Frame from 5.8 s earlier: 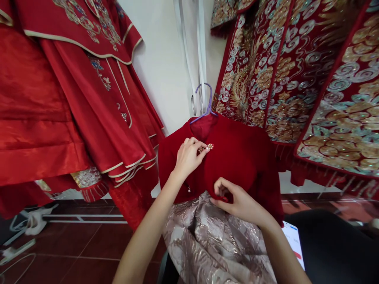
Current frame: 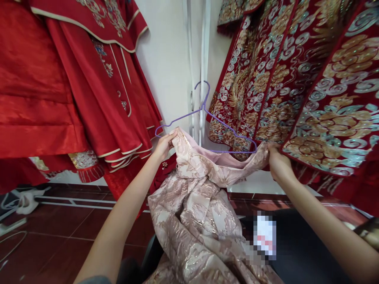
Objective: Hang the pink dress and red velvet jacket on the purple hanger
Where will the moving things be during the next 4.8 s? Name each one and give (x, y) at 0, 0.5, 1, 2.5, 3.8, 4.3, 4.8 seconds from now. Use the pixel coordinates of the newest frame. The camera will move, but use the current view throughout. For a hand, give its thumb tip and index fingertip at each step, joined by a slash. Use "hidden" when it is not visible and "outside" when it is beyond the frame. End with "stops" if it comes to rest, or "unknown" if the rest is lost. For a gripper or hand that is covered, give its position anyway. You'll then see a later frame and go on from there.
pink brocade dress: (198, 213) (198, 208) (201, 210) (198, 207) (194, 225) stops
left hand: (177, 133)/(178, 133) (188, 139)/(189, 140) (182, 138)/(182, 137) (160, 148)/(161, 148) (163, 179)/(170, 165) (161, 169)/(166, 168) (171, 151)/(171, 153)

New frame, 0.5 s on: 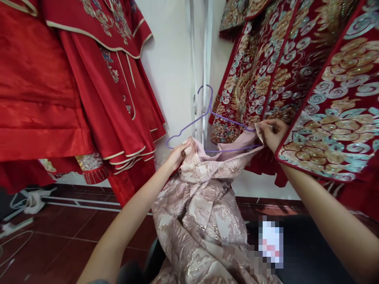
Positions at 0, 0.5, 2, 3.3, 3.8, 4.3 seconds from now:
red velvet jacket: (162, 178) (162, 178) (162, 178) (170, 172) (168, 176) (165, 172)
pink brocade dress: (201, 213) (204, 215) (201, 212) (197, 230) stops
left hand: (190, 142)/(192, 143) (184, 141)/(185, 140) (163, 151)/(164, 151) (165, 182)/(172, 167) (163, 171)/(168, 171) (174, 154)/(173, 156)
right hand: (262, 125)/(261, 126) (257, 130)/(256, 131) (243, 125)/(240, 122) (237, 163)/(236, 165) unknown

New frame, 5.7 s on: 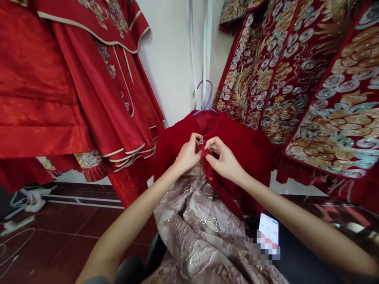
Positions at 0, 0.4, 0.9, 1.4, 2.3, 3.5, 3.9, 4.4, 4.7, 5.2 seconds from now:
red velvet jacket: (222, 150) (221, 158) (219, 161) (217, 159) (217, 156) (218, 149) (213, 155) stops
left hand: (204, 148)/(203, 139) (199, 147)/(198, 143) (198, 147)/(199, 142) (197, 147)/(200, 145) (201, 147)/(203, 146) (202, 173)/(205, 162) (186, 170)/(187, 168) (180, 164)/(173, 157) (181, 165)/(175, 158) (179, 162)/(177, 157)
right hand: (208, 156)/(208, 149) (215, 151)/(212, 144) (207, 145)/(205, 142) (207, 144)/(204, 141) (205, 144)/(207, 139) (213, 165)/(209, 155) (195, 164)/(188, 156) (189, 164)/(187, 162) (188, 164)/(188, 160) (184, 161)/(183, 158)

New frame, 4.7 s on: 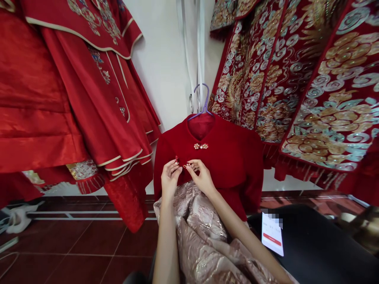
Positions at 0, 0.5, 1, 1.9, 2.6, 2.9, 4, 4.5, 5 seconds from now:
left hand: (181, 168)/(175, 161) (180, 166)/(178, 161) (180, 165)/(178, 160) (176, 177)/(180, 174) (183, 184)/(181, 177) (170, 173)/(170, 170) (188, 188)/(186, 185) stops
right hand: (189, 167)/(189, 163) (185, 164)/(184, 161) (184, 162)/(183, 160) (204, 183)/(200, 180) (200, 194)/(198, 188) (200, 187)/(202, 182) (190, 186)/(186, 183) stops

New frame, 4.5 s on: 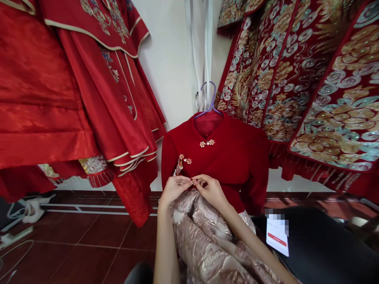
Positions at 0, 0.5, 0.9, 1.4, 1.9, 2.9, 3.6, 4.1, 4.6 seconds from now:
left hand: (193, 184)/(191, 181) (194, 186)/(192, 183) (170, 170)/(170, 170) (193, 186)/(192, 184) (193, 184)/(191, 184) (186, 166)/(187, 163) (187, 160)/(187, 159) (196, 150)/(200, 149) (211, 148)/(210, 146)
right hand: (196, 183)/(192, 179) (195, 183)/(193, 180) (216, 169)/(215, 169) (197, 185)/(196, 182) (196, 185)/(196, 183) (206, 179)/(206, 180) (207, 181)/(208, 181) (222, 181)/(222, 180) (241, 178)/(241, 178)

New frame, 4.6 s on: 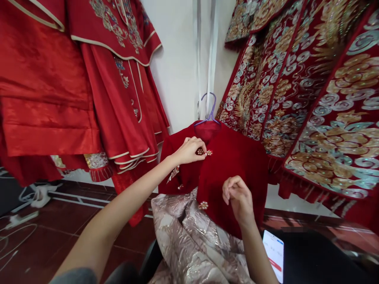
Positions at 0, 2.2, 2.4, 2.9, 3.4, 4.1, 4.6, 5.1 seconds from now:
red velvet jacket: (219, 167) (167, 172) (170, 181) (166, 177) stops
pink brocade dress: (195, 241) (195, 241) (195, 241) (201, 211) (198, 210) (202, 211) (203, 220) (204, 218)
left hand: (206, 156)/(206, 154) (169, 165)/(171, 169) (172, 174)/(173, 179) (178, 131)/(181, 134) (171, 155)/(165, 161) (185, 142)/(186, 144) (189, 145)/(190, 146) (194, 149)/(198, 152)
right hand: (230, 190)/(230, 190) (246, 169)/(241, 166) (247, 170)/(243, 167) (259, 141)/(257, 138) (267, 141)/(264, 141) unknown

